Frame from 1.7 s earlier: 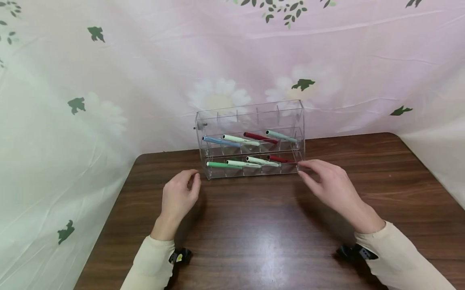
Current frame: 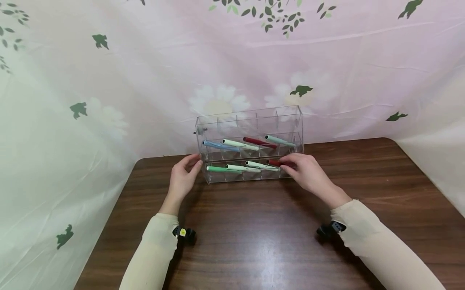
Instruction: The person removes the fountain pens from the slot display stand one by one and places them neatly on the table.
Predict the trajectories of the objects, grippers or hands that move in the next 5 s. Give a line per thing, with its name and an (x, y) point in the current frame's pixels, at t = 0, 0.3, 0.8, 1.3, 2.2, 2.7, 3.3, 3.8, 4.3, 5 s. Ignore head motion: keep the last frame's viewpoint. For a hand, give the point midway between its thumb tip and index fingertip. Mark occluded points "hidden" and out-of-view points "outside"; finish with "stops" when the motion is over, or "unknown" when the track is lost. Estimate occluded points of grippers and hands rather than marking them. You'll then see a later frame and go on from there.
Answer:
dark red fountain pen: (278, 164) (279, 163) (279, 164) (282, 161) (286, 154) (294, 154) (312, 165) (318, 172) (317, 179) (317, 190)
right hand: (285, 166) (284, 165) (282, 164) (283, 162) (288, 154) (298, 155) (314, 164) (323, 172) (321, 176) (319, 182)

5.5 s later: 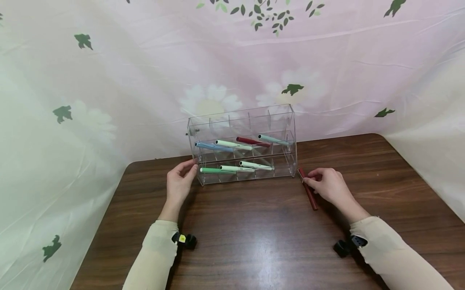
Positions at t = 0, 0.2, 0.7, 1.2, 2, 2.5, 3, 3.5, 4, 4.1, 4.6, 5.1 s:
grey-blue fountain pen: (273, 140) (273, 140) (273, 140) (273, 140) (273, 140) (273, 140) (273, 140) (272, 140) (272, 140) (272, 140) (271, 138) (275, 131)
right hand: (312, 179) (312, 178) (313, 171) (312, 165) (296, 149) (286, 140) (280, 138) (276, 139) (274, 139) (274, 139) (273, 136) (276, 128)

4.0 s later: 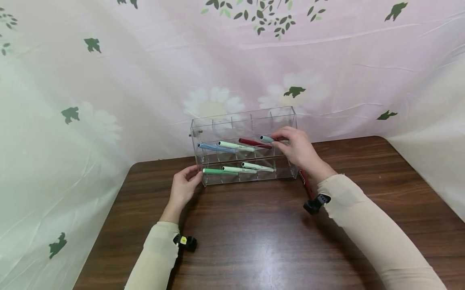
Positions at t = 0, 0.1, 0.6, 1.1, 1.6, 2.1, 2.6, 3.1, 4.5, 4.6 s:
grey-blue fountain pen: (274, 142) (274, 142) (273, 139) (276, 132) (280, 129) (292, 135) (304, 149) (315, 158) (318, 185) (319, 187)
right hand: (276, 141) (276, 140) (275, 138) (278, 129) (282, 124) (294, 132) (307, 145) (319, 154) (321, 177) (321, 178)

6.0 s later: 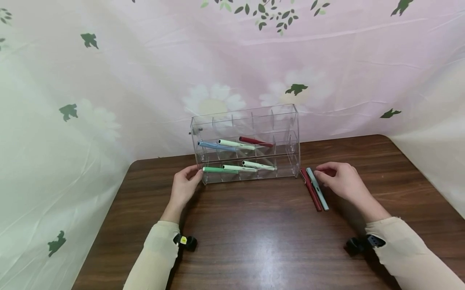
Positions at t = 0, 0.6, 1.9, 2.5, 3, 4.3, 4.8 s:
right hand: (321, 172) (315, 166) (283, 161) (271, 163) (264, 164) (259, 165) (256, 162)

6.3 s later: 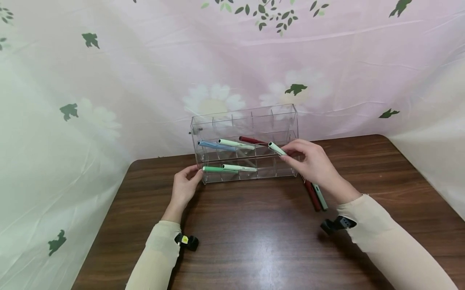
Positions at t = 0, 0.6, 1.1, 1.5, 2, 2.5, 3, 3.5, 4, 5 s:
pale mint-white fountain pen: (283, 155) (302, 162) (314, 168) (323, 175) (325, 181) (325, 183) (320, 185) stops
right hand: (285, 156) (304, 160) (318, 166) (324, 171) (328, 176) (326, 180) (325, 183) (327, 179) (322, 168) (291, 151)

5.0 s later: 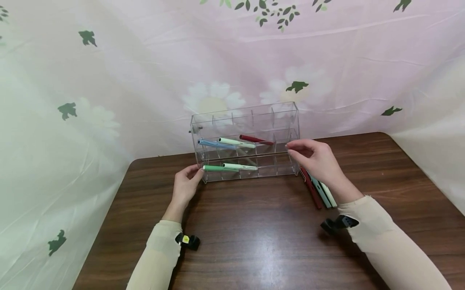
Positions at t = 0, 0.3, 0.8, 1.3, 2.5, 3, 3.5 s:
dark red fountain pen: (256, 140) (256, 140) (256, 140) (256, 140) (254, 137) (257, 124) (268, 126)
right hand: (292, 150) (284, 145) (271, 140) (262, 138) (255, 136) (258, 124) (270, 124)

